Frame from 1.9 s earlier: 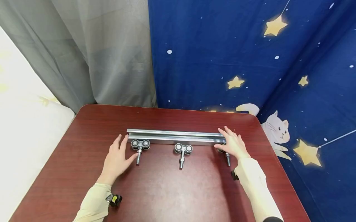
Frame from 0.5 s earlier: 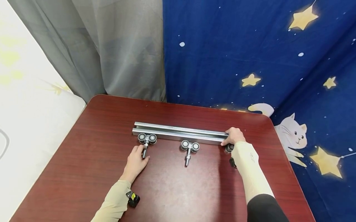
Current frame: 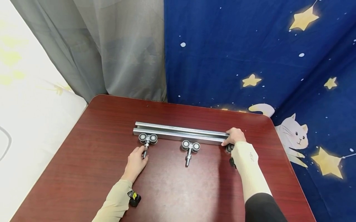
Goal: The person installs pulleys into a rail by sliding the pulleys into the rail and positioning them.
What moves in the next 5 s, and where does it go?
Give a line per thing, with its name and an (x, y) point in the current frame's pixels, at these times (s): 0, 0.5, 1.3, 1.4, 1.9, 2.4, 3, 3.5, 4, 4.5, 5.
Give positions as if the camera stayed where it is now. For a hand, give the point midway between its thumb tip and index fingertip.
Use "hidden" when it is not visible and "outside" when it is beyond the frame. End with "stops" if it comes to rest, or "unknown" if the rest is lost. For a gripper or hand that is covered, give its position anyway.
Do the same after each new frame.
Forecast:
metal four-wheel pulley with bolt: (147, 142) (147, 143) (146, 150) (146, 151) (145, 155) (145, 154) (145, 151) (147, 147) stops
left hand: (143, 154) (142, 156) (140, 164) (140, 165) (139, 169) (138, 168) (138, 158) (142, 145) (144, 138) (144, 138) (143, 141)

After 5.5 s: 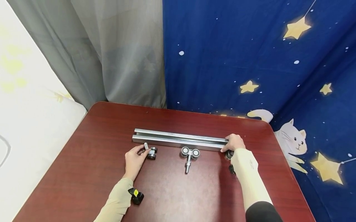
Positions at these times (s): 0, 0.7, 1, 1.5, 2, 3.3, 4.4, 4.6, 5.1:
metal four-wheel pulley with bolt: (149, 152) (150, 152) (151, 153) (150, 153) (150, 153) (127, 149) (119, 142) (120, 139) (122, 136)
left hand: (144, 148) (145, 149) (145, 149) (145, 148) (145, 148) (121, 145) (112, 136) (112, 134) (115, 131)

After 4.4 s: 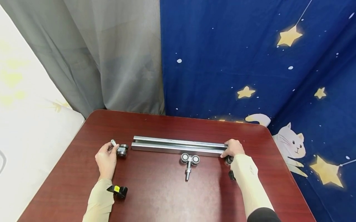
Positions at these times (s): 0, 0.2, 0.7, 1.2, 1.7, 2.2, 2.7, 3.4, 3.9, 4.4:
metal four-wheel pulley with bolt: (119, 149) (119, 147) (121, 143) (124, 141) (128, 139) (130, 140) (133, 139) (133, 140) (135, 139) (138, 139)
left hand: (112, 144) (112, 142) (114, 138) (117, 136) (121, 134) (124, 135) (128, 135) (129, 135) (130, 135) (133, 136)

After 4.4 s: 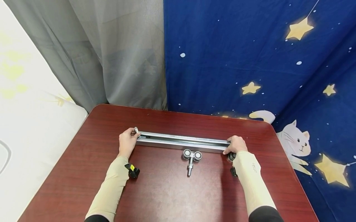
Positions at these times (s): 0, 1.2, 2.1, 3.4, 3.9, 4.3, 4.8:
metal four-wheel pulley with bolt: (140, 135) (149, 135) (148, 134) (148, 134) (147, 135) (151, 135) (154, 136)
left hand: (135, 132) (146, 134) (141, 139) stops
right hand: (223, 147) (223, 147) (222, 147) (143, 129) (143, 132) (148, 133) (151, 133)

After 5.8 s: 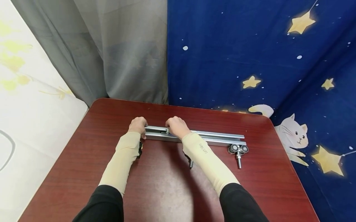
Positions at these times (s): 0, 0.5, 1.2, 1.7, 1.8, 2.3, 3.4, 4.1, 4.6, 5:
metal four-wheel pulley with bolt: (167, 131) (169, 131) (180, 133) (184, 133) (185, 133) (193, 134) (209, 135) (228, 137) (237, 138) (238, 138)
right hand: (165, 127) (167, 127) (177, 128) (182, 128) (183, 128) (191, 129) (209, 131) (230, 133) (239, 133) (240, 133)

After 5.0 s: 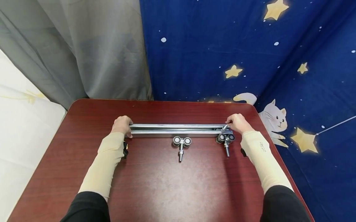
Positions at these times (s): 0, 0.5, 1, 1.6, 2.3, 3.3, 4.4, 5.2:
left hand: (128, 130) (128, 129) (128, 129) (128, 129) (129, 131) (180, 154) (178, 158) (179, 161)
right hand: (225, 124) (224, 125) (202, 128) stops

